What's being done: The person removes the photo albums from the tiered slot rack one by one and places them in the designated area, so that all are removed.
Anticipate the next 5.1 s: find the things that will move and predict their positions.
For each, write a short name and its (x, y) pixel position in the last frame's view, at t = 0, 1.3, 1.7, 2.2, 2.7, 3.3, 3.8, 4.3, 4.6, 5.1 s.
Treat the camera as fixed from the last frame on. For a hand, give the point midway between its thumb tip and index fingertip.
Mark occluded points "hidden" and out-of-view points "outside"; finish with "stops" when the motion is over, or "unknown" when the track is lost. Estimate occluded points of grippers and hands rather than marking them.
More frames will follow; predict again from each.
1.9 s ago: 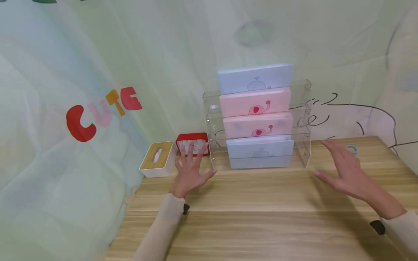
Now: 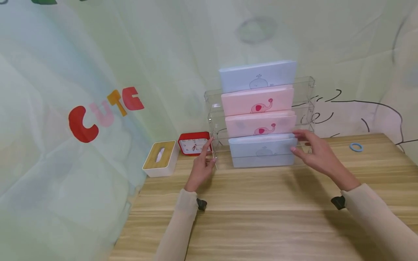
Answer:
light blue whale photo album: (263, 152) (263, 152) (263, 152) (263, 151) (263, 151) (262, 148) (260, 142) (259, 140) (258, 144) (258, 157)
right hand: (282, 140) (273, 139) (273, 139) (272, 139) (272, 139) (273, 134) (274, 128) (274, 124) (274, 125) (274, 134)

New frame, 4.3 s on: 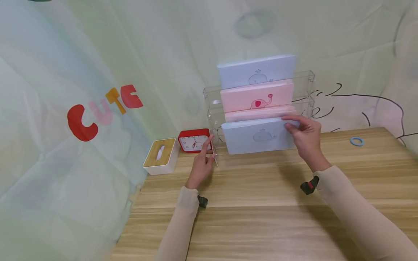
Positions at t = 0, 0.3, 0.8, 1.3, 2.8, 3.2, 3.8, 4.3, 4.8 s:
light blue whale photo album: (259, 136) (258, 141) (258, 154) (256, 163) (253, 175) (252, 175) (252, 176) stops
right hand: (274, 120) (274, 121) (274, 130) (270, 138) (262, 152) (261, 151) (259, 152) (256, 156) (253, 159)

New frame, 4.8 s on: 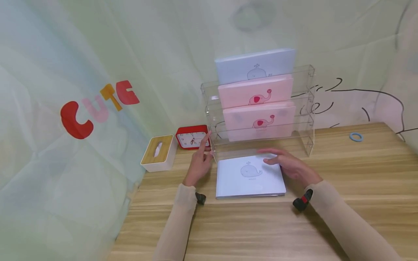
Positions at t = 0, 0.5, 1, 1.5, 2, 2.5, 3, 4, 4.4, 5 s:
right hand: (252, 156) (257, 158) (257, 158) (260, 157) (265, 152) (270, 140) (276, 128) (283, 114) (286, 111) (284, 108)

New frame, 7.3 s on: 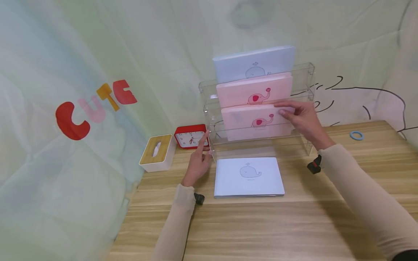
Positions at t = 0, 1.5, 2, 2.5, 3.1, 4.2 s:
pink elephant photo album: (259, 122) (258, 117) (256, 110) (259, 108) (264, 107) (281, 124)
right hand: (267, 108) (271, 100) (271, 92) (276, 88) (281, 87) (303, 97)

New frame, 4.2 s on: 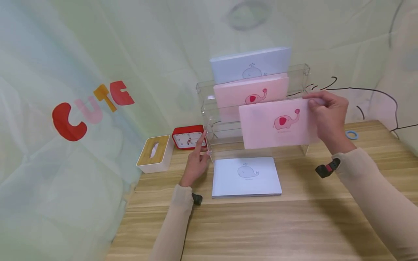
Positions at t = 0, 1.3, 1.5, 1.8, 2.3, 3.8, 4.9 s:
pink elephant photo album: (278, 124) (303, 139) (306, 142) (310, 146) (315, 153) (315, 166) (314, 169)
right hand: (299, 97) (323, 111) (324, 114) (327, 119) (335, 125) (330, 138) (322, 144)

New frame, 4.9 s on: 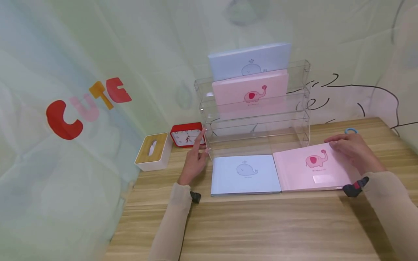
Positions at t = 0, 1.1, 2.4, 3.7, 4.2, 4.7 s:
right hand: (321, 142) (321, 139) (307, 115) (290, 90) (285, 84) (281, 82)

